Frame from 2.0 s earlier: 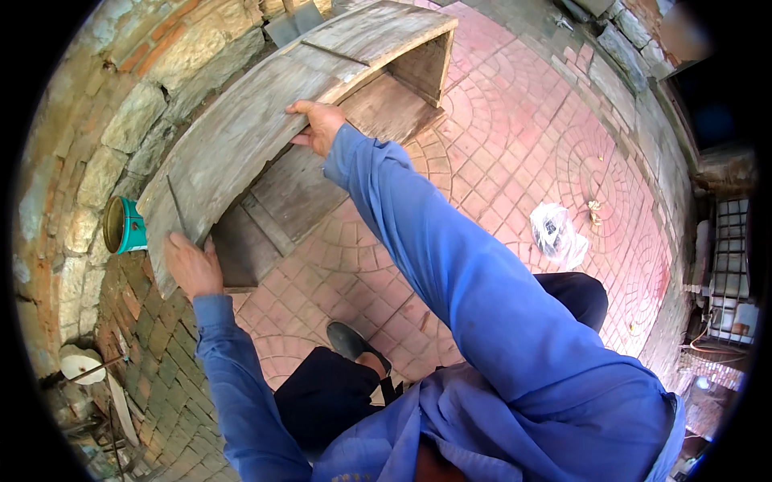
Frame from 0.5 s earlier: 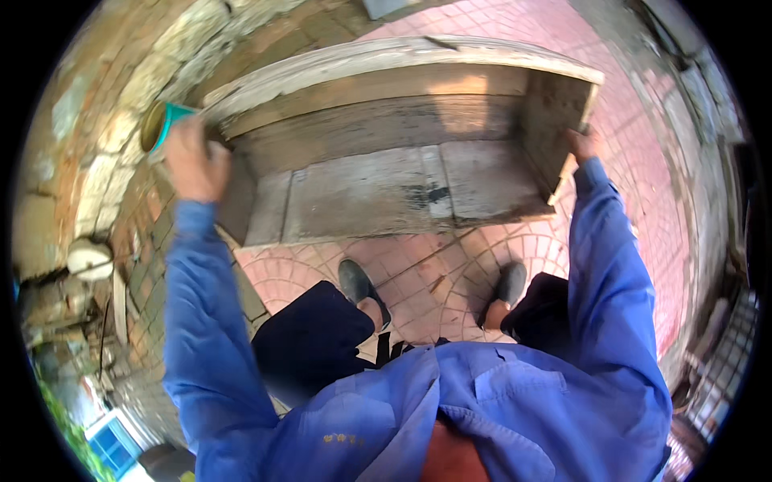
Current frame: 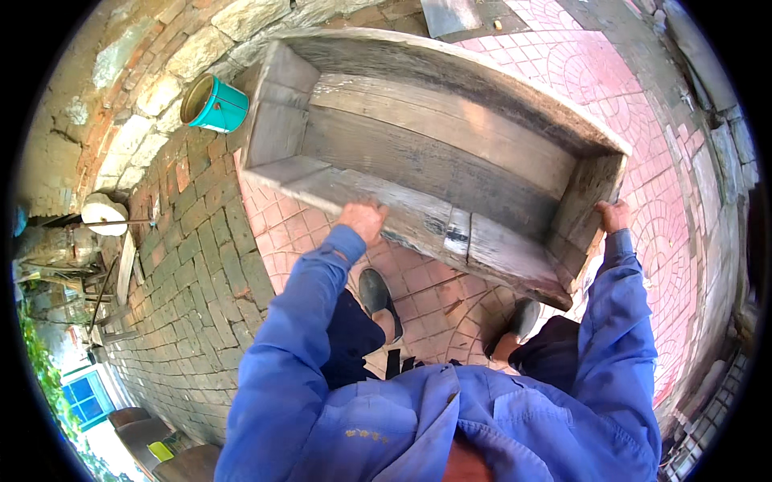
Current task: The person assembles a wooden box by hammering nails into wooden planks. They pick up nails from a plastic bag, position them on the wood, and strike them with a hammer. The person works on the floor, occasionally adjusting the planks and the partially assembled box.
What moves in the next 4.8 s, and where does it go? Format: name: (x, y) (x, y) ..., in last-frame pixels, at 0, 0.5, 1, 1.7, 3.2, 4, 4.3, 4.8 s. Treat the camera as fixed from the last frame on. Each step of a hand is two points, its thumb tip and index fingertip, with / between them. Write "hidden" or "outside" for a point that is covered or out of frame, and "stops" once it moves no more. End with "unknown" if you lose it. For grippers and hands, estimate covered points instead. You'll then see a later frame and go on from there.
weathered wooden box: (432, 163) (437, 166) (440, 170) (448, 190) (432, 164) stops
left hand: (381, 230)/(381, 208) (378, 218)/(381, 196) (380, 237)/(380, 216) (488, 300)/(490, 274) (491, 287)/(499, 253) (412, 310)/(406, 297) (407, 317)/(402, 302) (420, 311)/(423, 302)
right hand: (600, 204)/(609, 208) (592, 209)/(593, 223) (598, 277)/(594, 280) (585, 274)/(579, 276) (638, 275)/(642, 259) (640, 283)/(637, 273) (641, 281)/(639, 271) (646, 283)/(643, 276)

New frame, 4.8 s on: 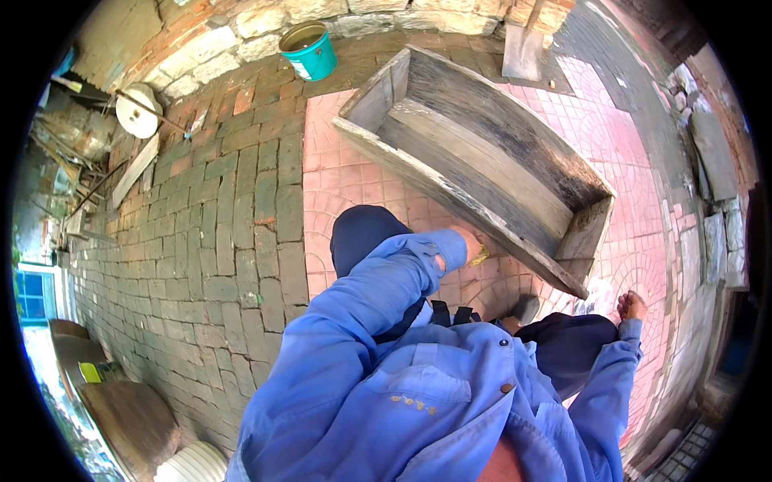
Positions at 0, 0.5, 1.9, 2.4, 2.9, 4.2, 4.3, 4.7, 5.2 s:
left hand: (462, 259)/(463, 254) (461, 256)/(460, 252) (452, 257)/(451, 248) (457, 258)/(461, 251) (456, 258)/(461, 251) (440, 256)/(442, 239) (440, 255)/(439, 240) (435, 256)/(433, 239) (434, 255)/(430, 244)
right hand: (631, 292)/(628, 289) (630, 295)/(628, 291) (613, 297)/(610, 294) (616, 293)/(614, 289) (616, 290)/(614, 286) (609, 291)/(608, 288) (608, 291)/(607, 288) (606, 290)/(603, 288) (578, 286)/(577, 282)

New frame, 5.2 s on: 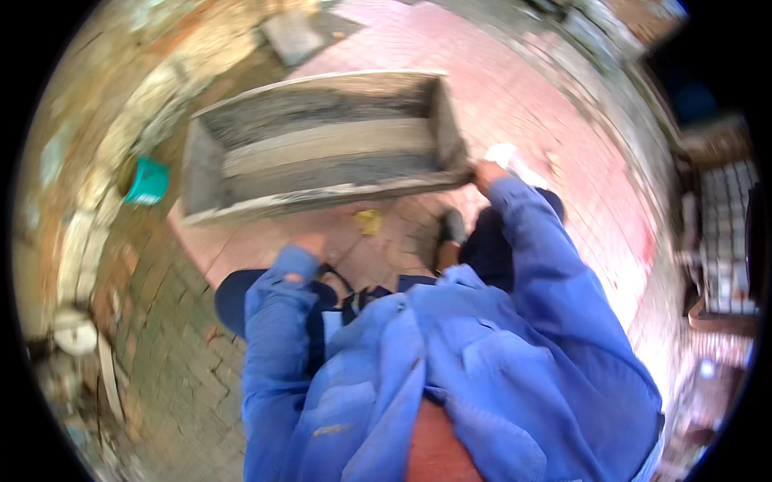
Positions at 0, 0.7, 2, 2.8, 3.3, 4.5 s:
left hand: (339, 251)/(330, 244) (347, 246)/(346, 240) (108, 383)/(94, 399) (211, 260)/(198, 251) (202, 265)/(192, 256) (259, 233)/(261, 223)
right hand: (487, 177)/(485, 173) (486, 186)/(489, 173) (440, 150)/(436, 149) (398, 230)/(389, 223) (391, 270)/(382, 268) (400, 208)/(400, 207)

